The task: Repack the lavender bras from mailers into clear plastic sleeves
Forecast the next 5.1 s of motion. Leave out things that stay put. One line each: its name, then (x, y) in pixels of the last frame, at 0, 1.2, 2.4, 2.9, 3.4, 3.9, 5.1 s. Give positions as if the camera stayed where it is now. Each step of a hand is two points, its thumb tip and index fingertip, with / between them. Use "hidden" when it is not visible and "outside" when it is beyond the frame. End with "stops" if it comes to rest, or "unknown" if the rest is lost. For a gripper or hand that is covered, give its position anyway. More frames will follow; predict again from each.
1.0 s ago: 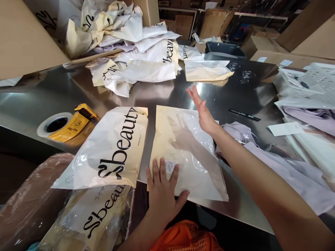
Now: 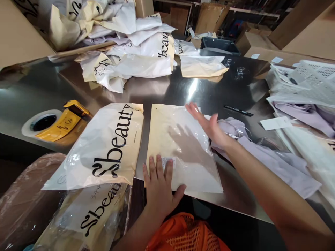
left hand: (182, 182)/(172, 162) (162, 212)/(158, 206) (108, 197)/(102, 197) (6, 195)/outside (115, 178)/(111, 178) (10, 194)/(13, 186) (165, 203)/(168, 186)

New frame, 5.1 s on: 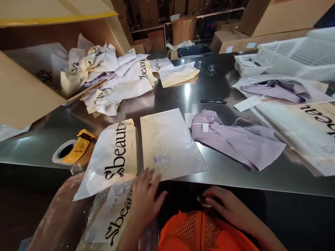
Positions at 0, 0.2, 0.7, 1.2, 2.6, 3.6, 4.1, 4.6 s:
cream and frosted white mailer bag: (169, 144) (170, 145) (169, 143) (167, 142) (178, 146) (209, 147) (207, 145) (215, 145)
lavender bra with tag: (236, 142) (236, 142) (234, 142) (242, 152) (261, 194) hidden (226, 153) (226, 154)
left hand: (161, 191)/(160, 177) (163, 185)/(177, 174) (179, 162)/(176, 156) (186, 156)/(182, 158) (192, 166)/(192, 152) (205, 181)/(223, 150) (203, 161)/(215, 133) (215, 179)/(226, 172)
right hand: (205, 198)/(201, 199) (239, 193)/(232, 191) (224, 137)/(227, 132) (233, 136)/(232, 136) (264, 180)/(246, 174) unknown

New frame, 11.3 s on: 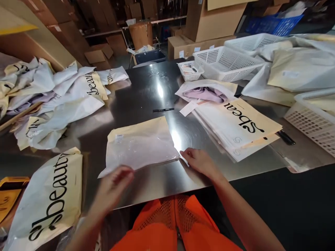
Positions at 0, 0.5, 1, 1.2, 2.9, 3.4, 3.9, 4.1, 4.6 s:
cream and frosted white mailer bag: (140, 145) (134, 150) (163, 146) (163, 147) (173, 162) (134, 151) (141, 162) stops
lavender bra with tag: hidden hidden hidden hidden hidden (202, 166) (171, 148) (170, 148) (168, 149)
clear plastic sleeve: hidden hidden hidden hidden hidden (206, 167) (172, 145) (169, 153) (173, 142)
left hand: (130, 168)/(127, 170) (174, 158)/(175, 170) (124, 187)/(122, 190) (166, 171)/(162, 166) (137, 125)/(138, 126) (130, 125)/(123, 119) unknown
right hand: (182, 149)/(186, 158) (176, 157)/(180, 166) (191, 147)/(196, 148) (184, 152)/(194, 149) unknown

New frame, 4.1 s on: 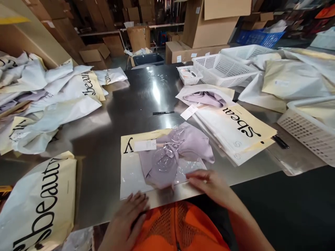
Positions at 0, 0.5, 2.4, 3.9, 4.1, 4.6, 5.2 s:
lavender bra with tag: (174, 153) (172, 154) (174, 152) (162, 131) (163, 124) (166, 130) (166, 156)
clear plastic sleeve: (173, 159) (179, 148) hidden hidden hidden hidden hidden
left hand: (146, 215)/(153, 200) (147, 180)/(152, 176) (126, 180)/(122, 175) (51, 140)/(42, 140) (43, 139)/(26, 140) outside (107, 168)/(96, 163)
right hand: (188, 173)/(183, 170) (194, 124)/(194, 122) (165, 143)/(166, 141) (328, 54)/(308, 53) (327, 46)/(308, 46) unknown

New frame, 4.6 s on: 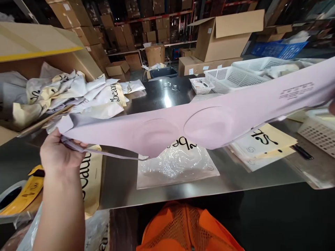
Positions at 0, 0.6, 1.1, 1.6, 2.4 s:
lavender bra with tag: (182, 129) (178, 155) (174, 156) (172, 155) (176, 154)
left hand: (64, 127)/(67, 129) (130, 158)/(122, 152) (173, 181)/(170, 169) stops

